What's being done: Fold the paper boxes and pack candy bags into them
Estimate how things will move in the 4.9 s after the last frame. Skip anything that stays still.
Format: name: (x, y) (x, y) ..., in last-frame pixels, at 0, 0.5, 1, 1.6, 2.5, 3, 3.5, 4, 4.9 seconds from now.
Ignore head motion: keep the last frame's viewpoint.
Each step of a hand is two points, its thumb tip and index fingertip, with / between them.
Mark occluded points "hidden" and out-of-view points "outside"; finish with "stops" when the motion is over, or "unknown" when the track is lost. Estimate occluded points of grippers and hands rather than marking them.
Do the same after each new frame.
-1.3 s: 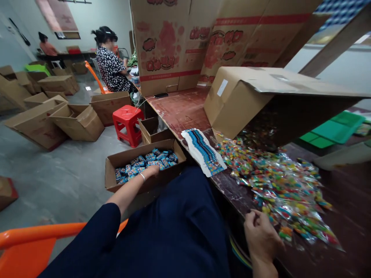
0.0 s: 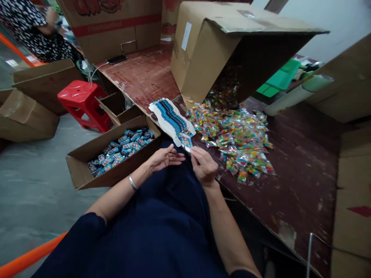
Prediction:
small blue printed paper box: (187, 144) (184, 167) (186, 166) (193, 175) (186, 179) (187, 184) (177, 179) (193, 180) (190, 180)
small clear bag of colorful candy: hidden hidden hidden hidden hidden hidden (241, 170) (206, 173) hidden
left hand: (174, 143)/(176, 153) (184, 173)/(188, 167) (189, 172)/(190, 169) (192, 180)/(193, 163) (186, 180)/(193, 165) (188, 180)/(182, 171) (171, 181)/(174, 178) (193, 187)/(190, 178) (193, 179)/(186, 167)
right hand: (191, 154)/(186, 150) (184, 169)/(188, 157) (193, 172)/(198, 163) (195, 170)/(200, 164) (192, 168)/(195, 171) (201, 172)/(201, 170) (235, 169)/(241, 170) (207, 166)/(212, 171) (196, 171)/(199, 170)

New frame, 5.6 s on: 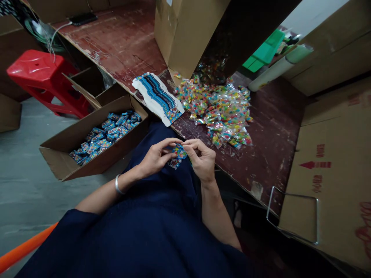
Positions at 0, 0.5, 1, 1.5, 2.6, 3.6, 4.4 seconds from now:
small blue printed paper box: hidden hidden (173, 114) (174, 115) (188, 138) (173, 146) (177, 151)
left hand: (178, 155)/(181, 143) (179, 160)/(186, 157) (128, 133)/(132, 124) (161, 133)/(159, 135) (169, 152)/(168, 151) (179, 148)/(178, 150) (178, 151)/(176, 141)
right hand: (185, 145)/(185, 153) (191, 135)/(188, 139) (176, 130)/(179, 125) (178, 123)/(174, 124) (200, 153)/(200, 156) (180, 148)/(187, 143) (182, 142)/(182, 145)

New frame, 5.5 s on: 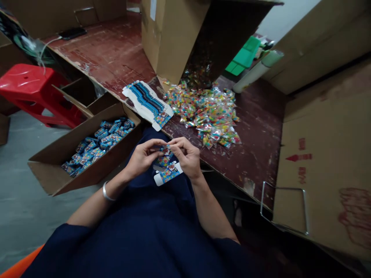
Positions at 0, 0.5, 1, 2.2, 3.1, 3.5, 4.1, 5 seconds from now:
small blue printed paper box: (165, 156) (164, 143) (171, 148) (166, 152) (168, 155) (142, 142) hidden hidden
small blue printed paper box: (169, 175) (169, 175) (169, 175) (169, 175) (169, 175) (169, 175) (168, 166) (166, 154)
small clear bag of colorful candy: hidden (219, 138) (184, 135) hidden hidden hidden hidden hidden
left hand: (166, 155)/(167, 146) (159, 146)/(158, 137) (173, 159)/(172, 147) (169, 152)/(161, 140) (165, 155)/(172, 153) (140, 145)/(148, 141) (171, 163)/(167, 166) (171, 156)/(171, 154)
right hand: (170, 146)/(170, 152) (217, 137)/(216, 133) (187, 136)/(189, 132) (168, 142)/(171, 144) (172, 145)/(169, 139) (182, 140)/(183, 139) (180, 159)/(182, 161) (172, 155)/(177, 149)

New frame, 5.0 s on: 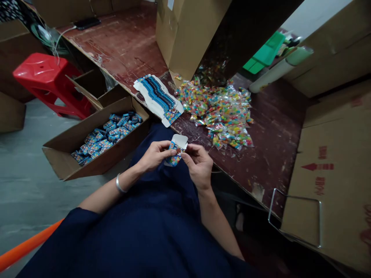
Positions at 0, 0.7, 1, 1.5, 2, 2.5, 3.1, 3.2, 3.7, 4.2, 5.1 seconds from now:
small clear bag of colorful candy: hidden hidden hidden hidden (222, 141) (229, 146) (187, 147) (188, 147) hidden hidden hidden
left hand: (181, 153)/(180, 150) (180, 157)/(179, 147) (179, 153)/(171, 143) (176, 154)/(178, 137) (168, 151)/(168, 142) (169, 153)/(173, 146) (175, 155)/(178, 148) (172, 155)/(178, 148) (172, 156)/(178, 150) (180, 156)/(179, 145) (174, 152)/(176, 141)
right hand: (181, 152)/(187, 146) (185, 146)/(183, 150) (182, 144)/(185, 146) (181, 140)/(182, 146) (216, 140)/(218, 141) (232, 145)/(232, 147) (192, 145)/(191, 150) (194, 145)/(193, 150) (186, 147)/(185, 151) (183, 148)/(183, 150) (180, 141)/(180, 149)

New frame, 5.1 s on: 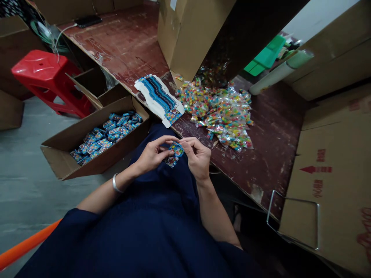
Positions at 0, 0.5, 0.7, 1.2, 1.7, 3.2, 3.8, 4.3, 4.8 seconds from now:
small blue printed paper box: (174, 154) (176, 163) (160, 150) hidden hidden hidden hidden hidden hidden
small blue printed paper box: (173, 115) (173, 115) (173, 115) (173, 115) (160, 135) (175, 153) (171, 151) (171, 152) (166, 154)
left hand: (175, 153)/(177, 142) (177, 162)/(182, 159) (157, 149)/(167, 147) (150, 139)/(154, 132) (158, 126)/(164, 137) (176, 154)/(177, 142) (174, 151)/(170, 139) (173, 150)/(173, 141) (160, 152)/(166, 142)
right hand: (181, 142)/(181, 150) (177, 146)/(178, 151) (191, 141)/(191, 142) (168, 128)/(171, 119) (169, 148)/(164, 145) (182, 143)/(182, 144) (176, 141)/(179, 141) (175, 143)/(175, 144) (196, 147)/(195, 146)

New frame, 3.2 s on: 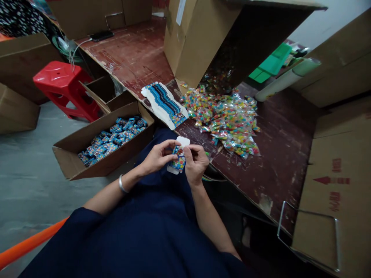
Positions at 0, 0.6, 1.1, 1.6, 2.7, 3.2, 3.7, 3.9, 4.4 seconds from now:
small blue printed paper box: (179, 157) (174, 155) (175, 156) (170, 158) (181, 152) (178, 157) (178, 154) (176, 157) (159, 147)
left hand: (180, 158)/(180, 146) (178, 155)/(174, 143) (176, 154)/(177, 145) (164, 156)/(170, 146) (182, 157)/(180, 142) (182, 157)/(175, 144) (178, 157)/(182, 142) (178, 158)/(180, 148) (160, 148)/(166, 144)
right hand: (185, 148)/(185, 149) (180, 145)/(183, 145) (179, 148)/(179, 148) (200, 153)/(199, 151) (185, 150)/(187, 143) (183, 146)/(186, 149) (185, 144)/(186, 150) (186, 148)/(185, 152) (192, 148)/(190, 149)

